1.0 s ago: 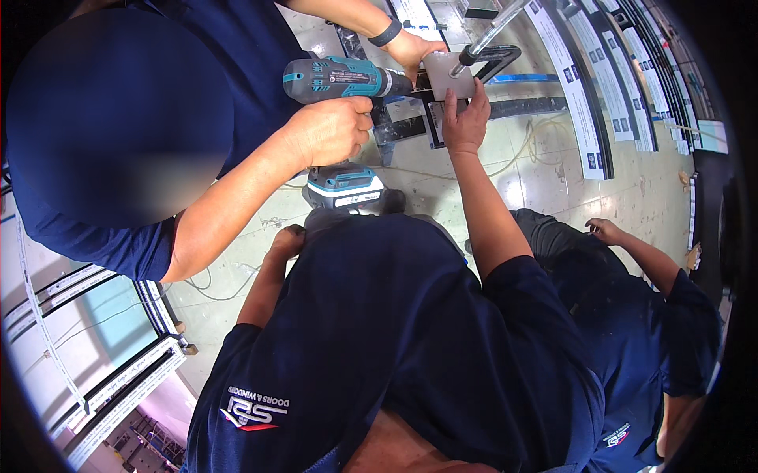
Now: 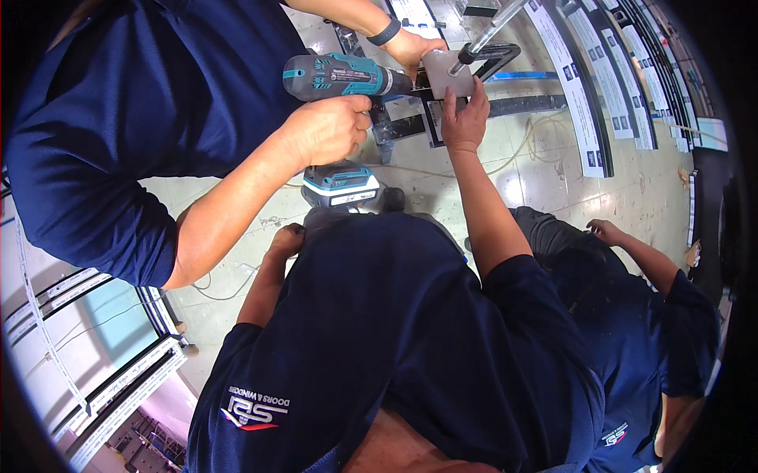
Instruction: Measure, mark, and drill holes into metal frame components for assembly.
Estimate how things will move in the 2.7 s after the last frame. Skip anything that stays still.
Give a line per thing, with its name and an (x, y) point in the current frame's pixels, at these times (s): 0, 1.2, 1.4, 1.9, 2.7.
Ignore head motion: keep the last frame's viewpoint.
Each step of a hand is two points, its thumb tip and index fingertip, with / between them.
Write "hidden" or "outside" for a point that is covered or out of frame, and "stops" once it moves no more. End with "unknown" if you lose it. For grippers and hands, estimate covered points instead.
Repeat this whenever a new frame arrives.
left hand: (304, 232)/(302, 230) (309, 226)/(309, 226) (310, 227)/(311, 227) (295, 224)/(295, 225) (264, 184)/(264, 186)

